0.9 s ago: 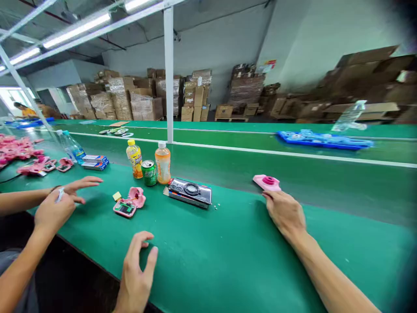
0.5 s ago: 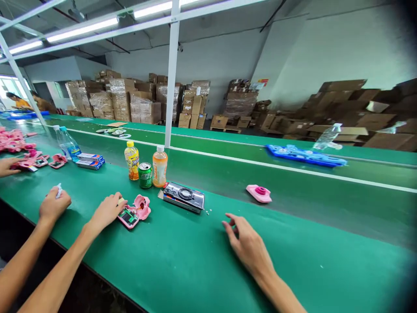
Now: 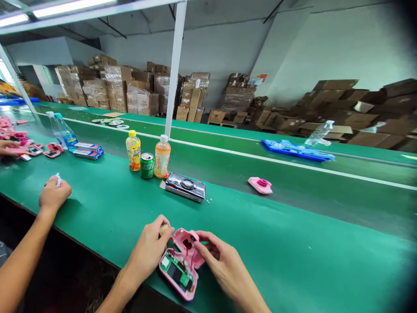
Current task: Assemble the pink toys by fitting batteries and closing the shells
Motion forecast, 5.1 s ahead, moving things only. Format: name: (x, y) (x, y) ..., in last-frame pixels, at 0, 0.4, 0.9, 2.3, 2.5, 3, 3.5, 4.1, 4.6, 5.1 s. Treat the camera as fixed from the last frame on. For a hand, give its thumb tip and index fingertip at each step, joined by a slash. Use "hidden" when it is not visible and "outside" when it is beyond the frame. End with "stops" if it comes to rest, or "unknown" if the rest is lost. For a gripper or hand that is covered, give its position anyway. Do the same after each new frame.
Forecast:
pink toy camera: (181, 263) (183, 271) (180, 277) (190, 251) (186, 251) (180, 248) (180, 241) (177, 243) (179, 246) (181, 252)
left hand: (170, 226)/(169, 231) (175, 241)/(169, 230) (173, 243)/(171, 238) (180, 262)/(183, 250) (183, 268)/(185, 244) (178, 268)/(183, 244) (168, 250)/(174, 243) (166, 252)/(170, 247) (165, 273)/(173, 253) (168, 272)/(172, 262)
right hand: (193, 237)/(188, 234) (169, 235)/(163, 231) (164, 235)/(168, 236) unknown

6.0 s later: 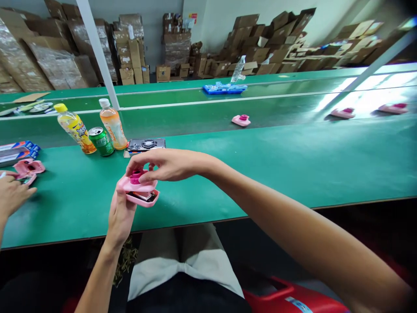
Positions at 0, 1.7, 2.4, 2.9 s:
pink toy camera: (141, 189) (167, 167) (185, 152) (199, 120)
left hand: (120, 184)/(138, 174) (134, 166)/(143, 162) (152, 195)/(146, 178) (138, 200)/(138, 192)
right hand: (137, 179)/(129, 181) (169, 172)/(163, 162) (187, 162)/(192, 160) (199, 127)/(207, 123)

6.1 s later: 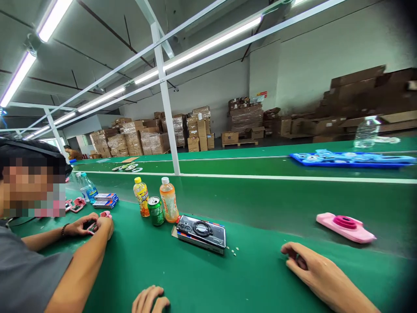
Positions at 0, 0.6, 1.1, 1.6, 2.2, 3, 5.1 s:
pink toy camera: (106, 215) (106, 215) (106, 215) (106, 215) outside outside outside
right hand: (288, 260)/(283, 257) outside/(204, 309) outside (192, 291)/(198, 285) outside outside/(183, 310) unknown

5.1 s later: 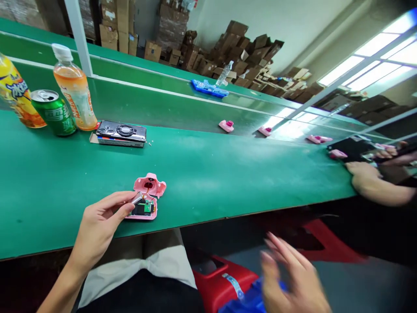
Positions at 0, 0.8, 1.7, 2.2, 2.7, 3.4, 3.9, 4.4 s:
pink toy camera: (145, 198) (146, 195) (147, 195) (147, 196) (150, 198) (138, 184) (135, 165) (130, 164)
left hand: (135, 201)/(135, 193) (132, 200)/(127, 193) (137, 204)/(140, 201) (137, 218)/(144, 205) (141, 221)/(145, 206) (116, 171)/(129, 160) (111, 162)/(122, 153) (111, 158)/(113, 151)
right hand: (233, 240)/(237, 219) (144, 206)/(139, 205) (151, 214)/(144, 208) (156, 217)/(153, 212) (138, 156)/(151, 174) (147, 180)/(134, 174) (131, 180)/(139, 174) (137, 180)/(135, 168)

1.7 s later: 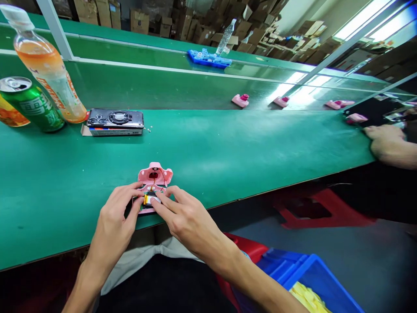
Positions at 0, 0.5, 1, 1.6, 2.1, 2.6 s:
pink toy camera: (152, 189) (152, 189) (158, 192) (143, 181) (134, 158) (128, 158)
left hand: (143, 199)/(146, 195) (145, 214)/(151, 200) (150, 216)/(152, 200) (110, 169)/(126, 153) (103, 158)/(117, 146) (102, 153)/(107, 145)
right hand: (159, 208)/(151, 202) (165, 211)/(161, 206) (136, 147)/(154, 165) (149, 174)/(132, 170) (130, 177)/(140, 168) (138, 175)/(134, 161)

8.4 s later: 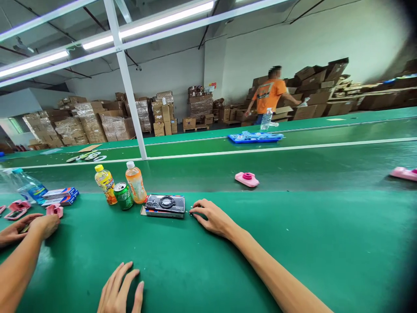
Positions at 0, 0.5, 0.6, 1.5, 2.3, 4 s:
pink toy camera: (53, 211) (53, 211) (53, 211) (53, 211) (146, 302) (184, 301)
right hand: (194, 214)/(188, 213) (195, 214)/(188, 214) (194, 213)/(188, 213) (193, 207)/(192, 207) (178, 295)/(180, 265) outside

